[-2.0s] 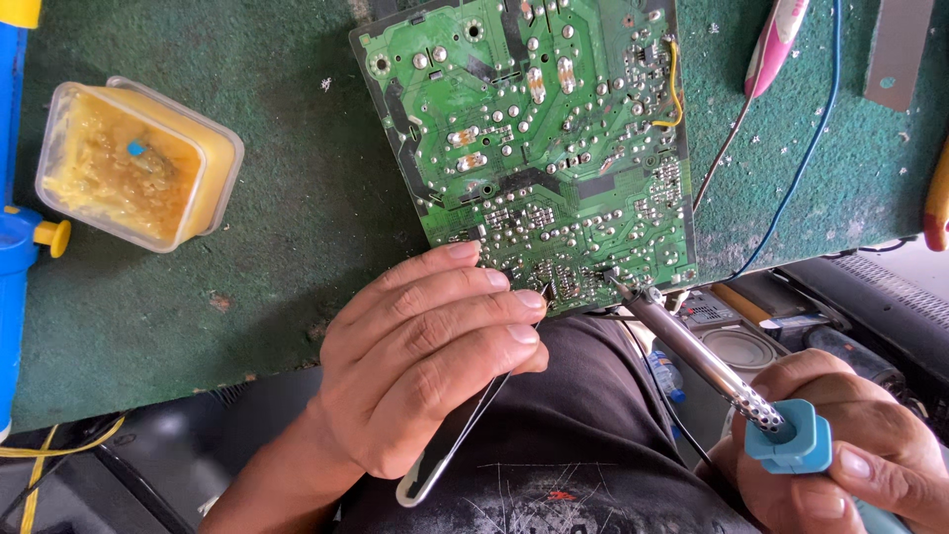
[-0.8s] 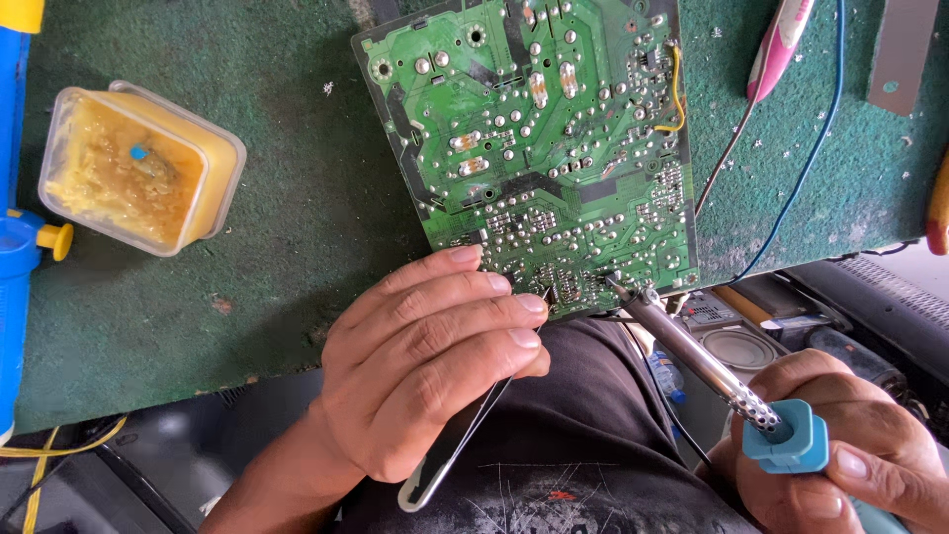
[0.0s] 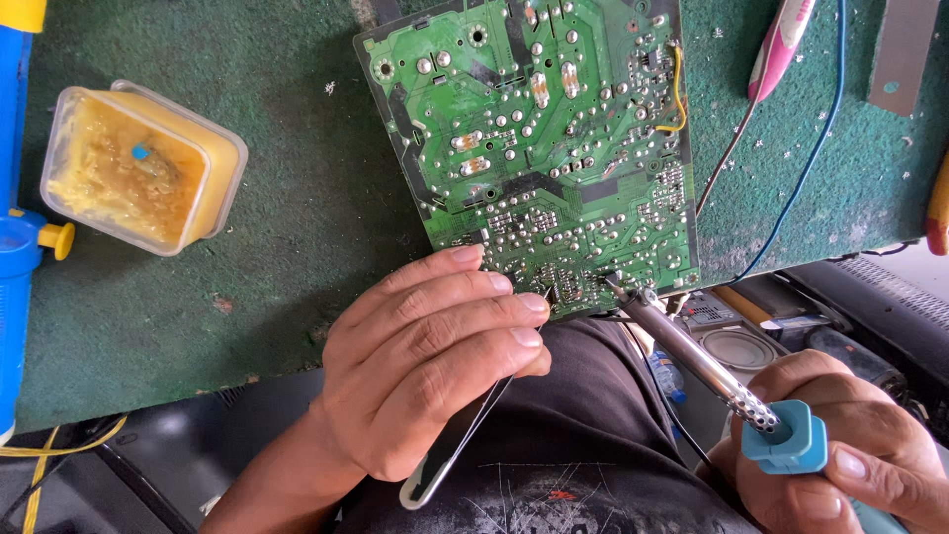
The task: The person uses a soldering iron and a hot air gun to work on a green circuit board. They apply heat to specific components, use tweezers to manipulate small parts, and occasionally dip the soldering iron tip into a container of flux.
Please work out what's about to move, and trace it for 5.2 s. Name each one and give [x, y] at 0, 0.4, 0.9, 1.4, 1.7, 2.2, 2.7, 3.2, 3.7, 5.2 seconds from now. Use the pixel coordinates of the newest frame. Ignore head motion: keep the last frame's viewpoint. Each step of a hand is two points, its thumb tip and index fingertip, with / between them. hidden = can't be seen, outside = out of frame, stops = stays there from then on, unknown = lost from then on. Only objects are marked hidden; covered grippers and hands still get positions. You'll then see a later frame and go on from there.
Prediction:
soldering iron with light blue handle: [756, 412] [752, 412] [721, 418] [726, 423] [721, 422] [706, 416] [701, 412] [701, 411] [699, 412] [740, 420]
right hand: [809, 483]/[795, 451] [815, 491]/[809, 451] [767, 463]/[772, 482] [774, 467]/[772, 479] [773, 463]/[772, 483] [744, 485]/[778, 454] [745, 478]/[770, 448] [739, 476]/[767, 448] [741, 480]/[766, 451] [805, 477]/[746, 474]

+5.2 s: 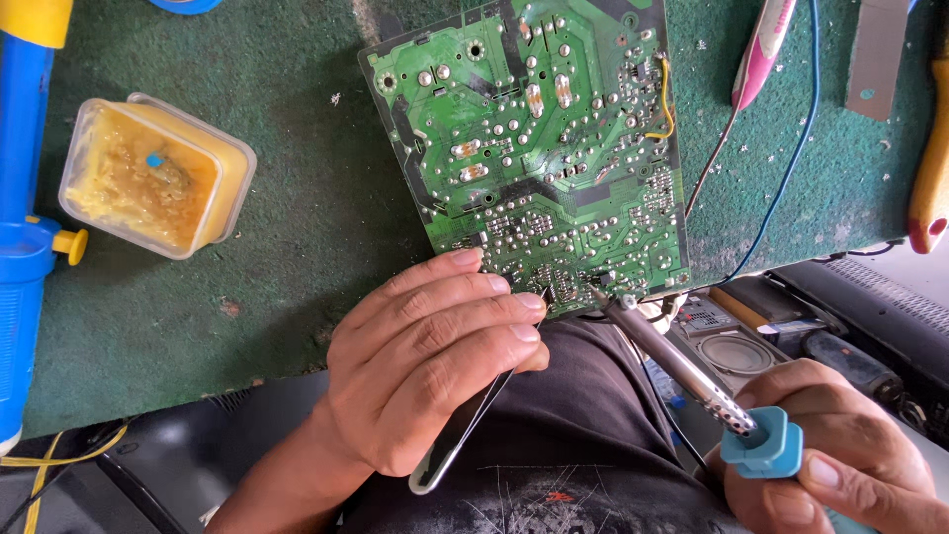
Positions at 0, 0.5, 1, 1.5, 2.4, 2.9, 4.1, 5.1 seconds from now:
soldering iron with light blue handle: [734, 417] [740, 418] [743, 416] [760, 410] [763, 399] [756, 399] [702, 400] [703, 399]
right hand: [797, 470]/[741, 470] [799, 471]/[760, 467] [812, 459]/[761, 470] [794, 475]/[840, 458] [810, 479]/[819, 443] [804, 463]/[817, 440] [743, 464]/[778, 437] [740, 467]/[777, 434]

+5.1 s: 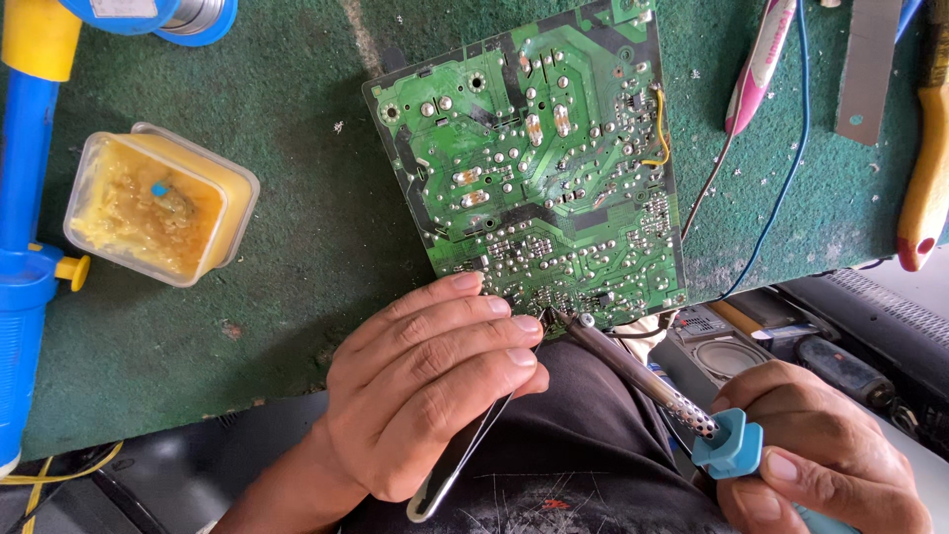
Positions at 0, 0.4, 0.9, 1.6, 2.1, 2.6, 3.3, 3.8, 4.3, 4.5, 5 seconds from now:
soldering iron with light blue handle: [698, 420] [703, 420] [705, 422] [721, 427] [724, 427] [725, 428] [729, 429] [730, 430] [731, 430] [736, 435] [761, 402]
black metal tweezers: [469, 436] [468, 437] [468, 435] [469, 433] [470, 432] [470, 433] [471, 430] [469, 429] [469, 432] [461, 427] [424, 374]
left hand: [545, 374]/[525, 359] [546, 373]/[525, 359] [543, 374]/[523, 358] [545, 372]/[525, 360] [544, 372]/[526, 360] [542, 374]/[526, 361] [543, 372]/[524, 362] [544, 373]/[525, 362] [543, 377]/[523, 364] [539, 382]/[514, 366] [516, 352]/[487, 342]
right hand: [735, 487]/[770, 457] [746, 484]/[775, 458] [754, 495]/[783, 462] [771, 487]/[789, 465] [773, 485]/[796, 465] [783, 488]/[786, 465] [792, 470]/[762, 484] [792, 484]/[774, 468] [796, 475]/[766, 470] [797, 495]/[777, 471] [822, 488]/[831, 475]

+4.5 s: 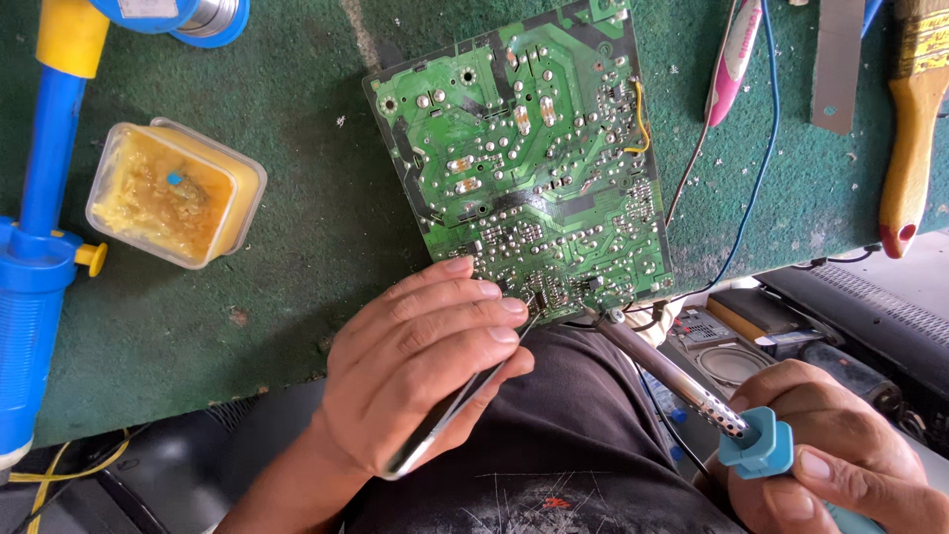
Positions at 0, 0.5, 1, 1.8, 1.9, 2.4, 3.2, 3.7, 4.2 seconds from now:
green circuit board: [523, 169] [523, 169] [542, 186] [463, 236] [463, 230] [456, 248] [460, 236] stops
soldering iron with light blue handle: [728, 420] [752, 387] [797, 305] [762, 336] [771, 362] [768, 278] [814, 295] [790, 296] [783, 290]
black metal tweezers: [455, 399] [420, 346] [289, 224] [269, 436] [254, 429] [257, 423] [482, 414] [495, 346] [501, 349]
left hand: [530, 358]/[505, 338] [507, 327]/[479, 315] [386, 252]/[356, 204] [311, 459]/[302, 408] [296, 453]/[285, 403] [303, 442]/[289, 393] [550, 362]/[541, 362] [559, 319]/[548, 302] [563, 320]/[548, 296]
right hand: [789, 476]/[768, 453] [811, 466]/[822, 456] [798, 442]/[792, 391] [784, 484]/[765, 431] [822, 522]/[787, 455] [878, 413]/[815, 361] [875, 413]/[858, 370] [873, 366]/[866, 329] [862, 345]/[858, 326]

